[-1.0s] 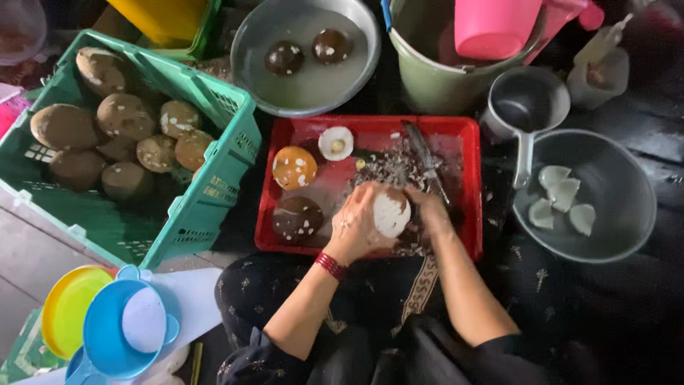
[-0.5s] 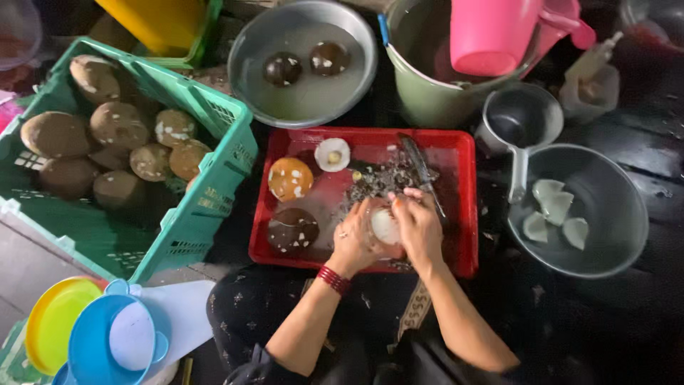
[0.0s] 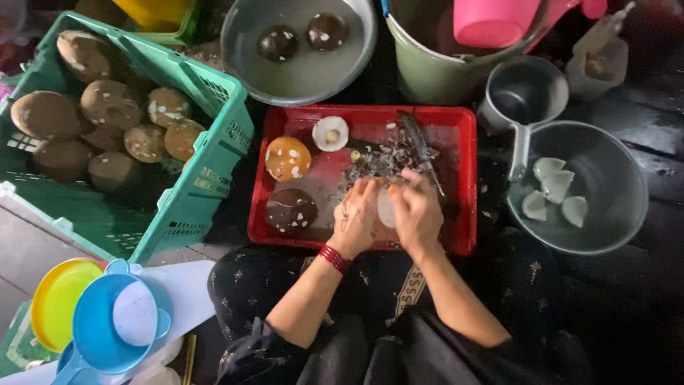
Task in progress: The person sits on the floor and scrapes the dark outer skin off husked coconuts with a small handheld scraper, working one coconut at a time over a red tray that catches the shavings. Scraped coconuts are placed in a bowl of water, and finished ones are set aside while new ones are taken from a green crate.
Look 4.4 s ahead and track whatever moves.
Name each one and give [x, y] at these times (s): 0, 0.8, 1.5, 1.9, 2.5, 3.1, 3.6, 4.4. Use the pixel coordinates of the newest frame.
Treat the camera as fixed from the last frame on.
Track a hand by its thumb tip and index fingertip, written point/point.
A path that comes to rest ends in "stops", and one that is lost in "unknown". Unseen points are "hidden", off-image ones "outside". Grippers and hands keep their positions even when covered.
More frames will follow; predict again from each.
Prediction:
small handheld scraper: [397, 183] [389, 182] [409, 196] [413, 198] [390, 190] [412, 185] [409, 183] [401, 176]
right hand: [393, 193]/[392, 180] [391, 184]/[390, 179] [399, 180]/[389, 173] [398, 181]/[386, 185] [400, 189]/[401, 183] [402, 177]/[398, 182] [396, 176]/[388, 173] [394, 178]/[388, 174]

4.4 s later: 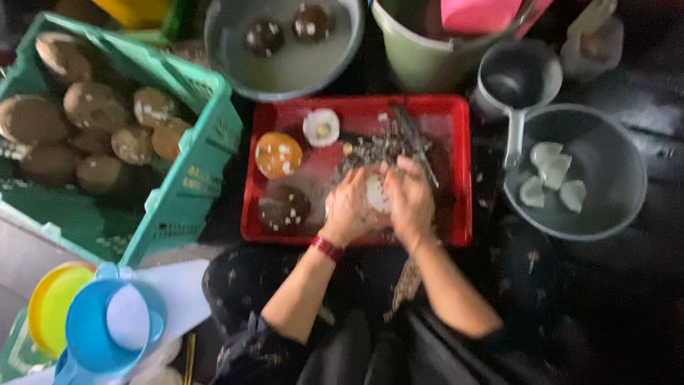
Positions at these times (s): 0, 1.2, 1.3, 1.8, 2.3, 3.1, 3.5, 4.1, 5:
partly peeled white coconut: [376, 195] [376, 189] [379, 190] [389, 201] [390, 199] [383, 194] [379, 200] [386, 203] [390, 195]
small handheld scraper: [395, 171] [379, 169] [392, 166] [407, 183] [410, 170] [389, 167] [375, 192] [404, 184] [408, 165]
left hand: [393, 212]/[380, 168] [393, 203]/[371, 164] [392, 204]/[374, 165] [398, 226]/[383, 178] [397, 227]/[392, 172] [395, 218]/[383, 174] [400, 219]/[381, 174] [396, 218]/[381, 176] [405, 221]/[376, 168]
right hand: [388, 174]/[382, 169] [393, 170]/[391, 165] [389, 157]/[381, 159] [396, 169]/[385, 166] [409, 158]/[396, 163] [393, 173]/[387, 169] [396, 185]/[393, 187] [398, 175]/[392, 171] [423, 167]/[411, 169]

